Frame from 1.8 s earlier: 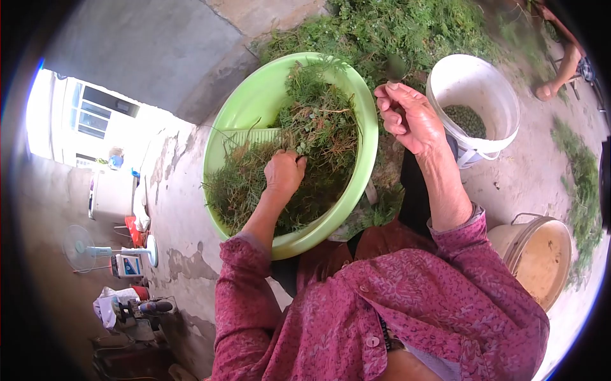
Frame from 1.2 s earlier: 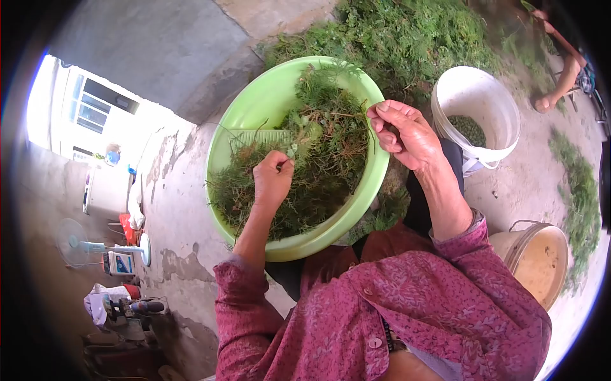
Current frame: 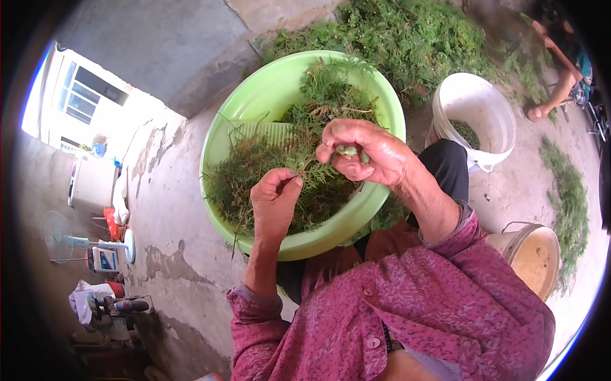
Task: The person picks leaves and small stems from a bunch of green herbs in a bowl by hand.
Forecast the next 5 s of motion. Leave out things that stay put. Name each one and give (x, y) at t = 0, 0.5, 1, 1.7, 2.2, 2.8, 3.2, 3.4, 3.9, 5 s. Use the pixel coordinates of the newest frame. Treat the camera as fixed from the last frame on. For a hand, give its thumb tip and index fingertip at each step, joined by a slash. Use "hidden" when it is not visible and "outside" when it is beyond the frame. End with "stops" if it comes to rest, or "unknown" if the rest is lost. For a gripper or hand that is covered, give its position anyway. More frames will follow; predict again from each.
green cypress sprig: (313, 170) (314, 175) (312, 181) (314, 179) (319, 186) (278, 165) (257, 159) (324, 133) (359, 119) hidden
pile of cypress sprigs: (296, 157) (296, 157) (296, 157) (296, 157) (296, 157) (296, 157) (296, 157) (296, 157) (296, 157) (310, 157)
left hand: (299, 181)/(296, 179) (307, 187)/(307, 182) (306, 190)/(307, 185) (290, 202)/(286, 203) (296, 208)/(296, 207) (264, 180)/(270, 177) (246, 175)/(250, 171) (309, 146)/(318, 144) (352, 141)/(359, 141) (272, 192)/(264, 175)
right hand: (335, 136)/(333, 142) (322, 180)/(319, 166) (319, 190)/(319, 178) (335, 145)/(336, 146) (374, 97)/(370, 104) (445, 86)/(450, 80) (408, 91)/(408, 89) (406, 104)/(408, 95) (368, 161)/(376, 150) (431, 72)/(425, 77)

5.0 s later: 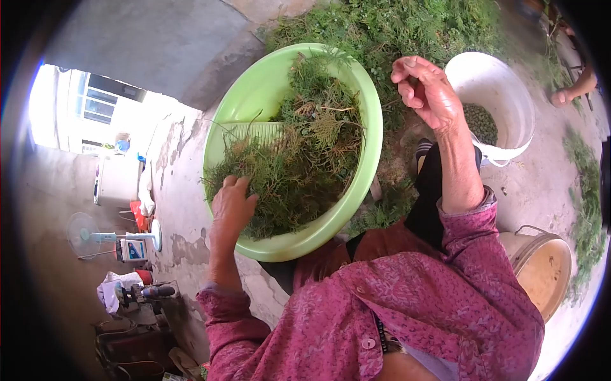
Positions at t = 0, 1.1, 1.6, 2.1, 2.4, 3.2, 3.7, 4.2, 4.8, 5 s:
pile of cypress sprigs: (296, 157) (294, 160) (294, 160) (295, 162) (292, 162) (281, 175) stops
left hand: (253, 198)/(246, 182) (247, 168)/(248, 165) (227, 165)/(225, 160) (258, 165)/(257, 158) (258, 166)/(256, 158) (229, 176)/(238, 175) (204, 208)/(214, 207) (180, 198)/(185, 199) (189, 200)/(192, 201) (221, 207)/(219, 203)

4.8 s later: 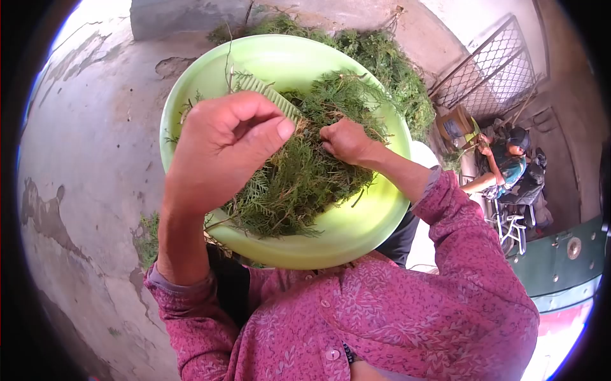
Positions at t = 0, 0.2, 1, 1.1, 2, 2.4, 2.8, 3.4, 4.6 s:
handful of small green cones: hidden hidden hidden hidden (315, 151) (311, 140) (308, 131) (323, 133) (339, 134)
left hand: (284, 126)/(276, 131) (306, 170)/(295, 162) (316, 245)/(307, 242) (317, 243)/(309, 239) (314, 235)/(309, 224) (255, 163)/(251, 139) (263, 172)/(263, 145) (265, 172)/(264, 149) (267, 171)/(264, 152)
right hand: (326, 146)/(330, 144) (324, 148)/(329, 143) (333, 153)/(331, 153) (330, 152)/(325, 152) (316, 153)/(313, 150) (314, 125)/(314, 131) (312, 136)/(312, 129) (325, 131)/(322, 127) (339, 118)/(336, 131)

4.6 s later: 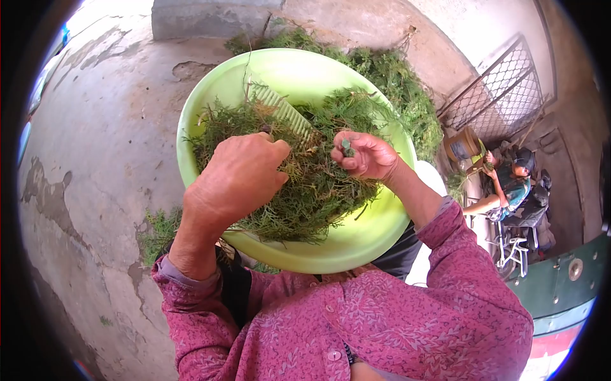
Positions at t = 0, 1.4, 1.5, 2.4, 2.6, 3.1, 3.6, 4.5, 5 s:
left hand: (278, 177)/(276, 158) (275, 175)/(267, 160) (279, 174)/(270, 158) (275, 170)/(273, 152) (273, 176)/(271, 155) (269, 175)/(273, 146) (265, 176)/(271, 144) (243, 168)/(260, 132) (245, 167)/(259, 130)
right hand: (347, 132)/(344, 144) (457, 123)/(456, 124) (467, 141)/(473, 138) (367, 170)/(364, 149) (355, 152)/(351, 140) (338, 128)/(334, 116) (333, 134)/(330, 131) (328, 147)/(327, 144) (316, 178)/(317, 173)

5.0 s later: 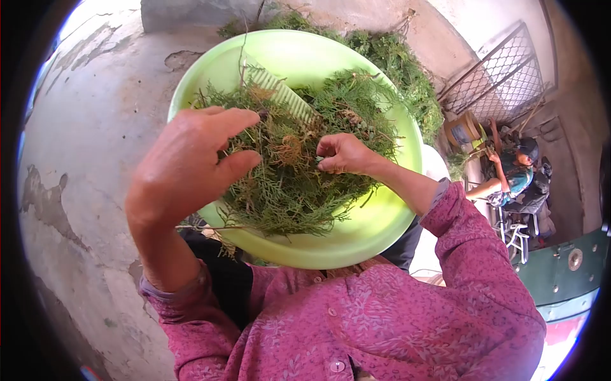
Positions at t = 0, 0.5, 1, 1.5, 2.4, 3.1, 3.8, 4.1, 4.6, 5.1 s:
pile of cypress sprigs: (296, 157) (296, 157) (296, 157) (296, 157) (296, 157) (306, 156) (300, 151) (294, 150) (299, 150) (327, 158)
left hand: (242, 157)/(256, 114) (270, 200)/(276, 148) (355, 217)/(360, 176) (356, 157)/(359, 147) (439, 134)/(439, 122) (333, 153)/(344, 147) (323, 117)/(320, 115) (317, 126)/(309, 116) (320, 135)/(319, 126) (344, 170)/(359, 148)
right hand: (319, 164)/(320, 158) (387, 137)/(377, 131) (459, 157)/(466, 151) (438, 122)/(429, 123) (449, 129)/(432, 127) (445, 131)/(438, 131) (439, 127)/(430, 126) stops

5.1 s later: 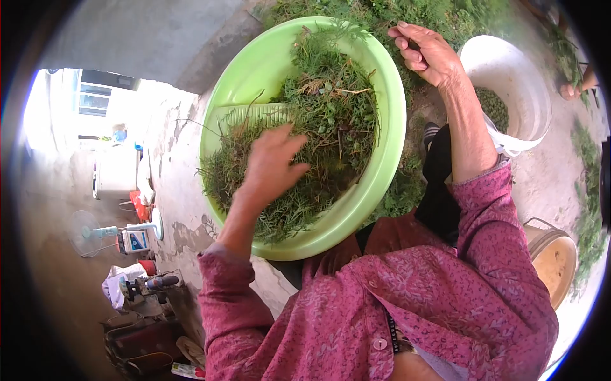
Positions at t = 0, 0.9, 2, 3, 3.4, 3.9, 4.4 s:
thin brown twig with green cones: hidden hidden (293, 131) (364, 77) (318, 87) (269, 122) hidden
left hand: (300, 163)/(302, 135) (239, 161)/(237, 155) (285, 130)/(292, 125) (350, 72)/(358, 73) (306, 89)/(312, 88) (281, 140)/(287, 141) (315, 145)/(317, 131)
right hand: (401, 25)/(392, 34) (405, 25)/(395, 34) (402, 25)/(387, 31) (375, 77)/(359, 60) (339, 95)/(338, 81) (374, 86)/(377, 77) (415, 39)/(423, 24)

